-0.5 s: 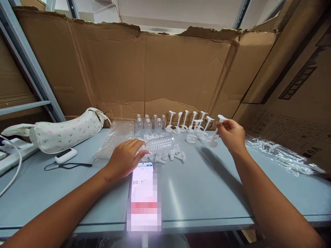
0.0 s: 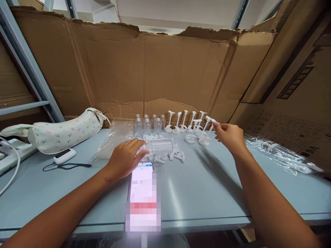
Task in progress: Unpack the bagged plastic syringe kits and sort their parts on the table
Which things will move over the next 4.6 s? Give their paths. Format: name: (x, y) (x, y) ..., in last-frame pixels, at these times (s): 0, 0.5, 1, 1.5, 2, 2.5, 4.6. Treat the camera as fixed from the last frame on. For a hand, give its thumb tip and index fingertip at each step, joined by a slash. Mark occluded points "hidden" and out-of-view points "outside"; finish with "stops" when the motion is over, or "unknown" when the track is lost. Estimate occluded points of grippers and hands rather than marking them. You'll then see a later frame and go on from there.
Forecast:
clear syringe barrel: (158, 146) (169, 156) (168, 149) (168, 150) (175, 137) (165, 125) (163, 125)
clear plastic bag: (282, 154) (282, 154) (282, 154) (282, 154) (282, 154) (282, 154) (271, 106)
clear syringe with white plunger: (282, 152) (282, 152) (282, 152) (282, 152) (282, 152) (282, 152) (275, 115)
small white nozzle: hidden hidden (147, 149) (148, 148) (140, 143) hidden hidden
left hand: (147, 150)/(145, 148) (153, 158)/(148, 159) (152, 153)/(152, 146) (149, 152)/(148, 149) (142, 143)/(136, 156) (139, 148)/(145, 143) (144, 151)/(148, 148)
right hand: (211, 123)/(212, 131) (170, 164)/(163, 152) (170, 157)/(167, 144) (170, 156)/(167, 145) (174, 141)/(171, 131) (165, 130)/(169, 127) (254, 120)/(274, 118)

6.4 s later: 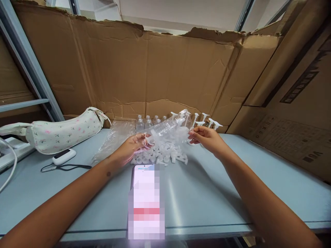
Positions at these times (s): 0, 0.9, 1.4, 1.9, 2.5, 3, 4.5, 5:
clear plastic bag: (170, 131) (191, 116) (208, 103) (214, 95) (167, 124) (147, 141) (172, 174) (165, 154)
clear syringe with white plunger: (161, 131) (154, 134) (152, 132) (178, 179) (171, 163) (177, 175) stops
left hand: (152, 140)/(153, 137) (144, 140)/(142, 139) (144, 140)/(142, 139) (158, 172)/(162, 174) (155, 165)/(160, 164) (140, 141)/(143, 138) (149, 150)/(143, 128) (153, 155)/(152, 136)
right hand: (188, 130)/(191, 133) (217, 113)/(217, 113) (245, 112)/(244, 110) (246, 116)/(250, 113) (202, 127)/(203, 126) (183, 139)/(182, 138) (174, 151)/(166, 142) (174, 153)/(165, 138)

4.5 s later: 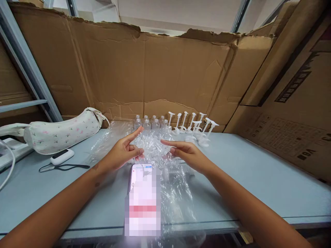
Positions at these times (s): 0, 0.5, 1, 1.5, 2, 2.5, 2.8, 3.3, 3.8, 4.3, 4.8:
clear plastic bag: (168, 172) (161, 153) (163, 135) (161, 122) (160, 120) (158, 125) (159, 120) (130, 101) (116, 131) (117, 137) (115, 137)
clear syringe with white plunger: (173, 174) (173, 174) (173, 174) (173, 174) (173, 174) (173, 174) (173, 174) (168, 172) (169, 169) (174, 146) (168, 145)
left hand: (145, 149)/(141, 128) (149, 154)/(149, 136) (152, 165)/(154, 140) (144, 148)/(150, 148) (148, 156)/(154, 149) (147, 149)/(153, 147) (145, 151)/(152, 139) (106, 133)/(116, 125) (100, 141)/(102, 131) (107, 135)/(106, 123) (149, 159)/(151, 150)
right hand: (170, 150)/(162, 142) (170, 152)/(161, 137) (176, 142)/(171, 126) (171, 150)/(161, 139) (172, 146)/(163, 137) (166, 153)/(161, 138) (167, 152)/(162, 136) (168, 171)/(162, 156) (168, 179)/(161, 163) (173, 155)/(172, 142) (182, 146)/(184, 136)

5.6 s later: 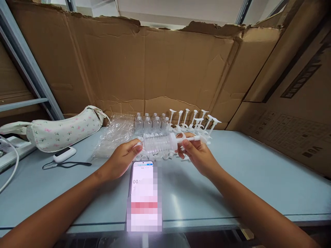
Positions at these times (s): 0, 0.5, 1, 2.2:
clear syringe with white plunger: (164, 143) (165, 141) (156, 154) (165, 145)
left hand: (143, 145)/(135, 156) (143, 148)/(146, 140) unknown
right hand: (183, 141)/(177, 141) (181, 138)/(177, 139) (167, 161)/(167, 157) (184, 146)/(177, 141)

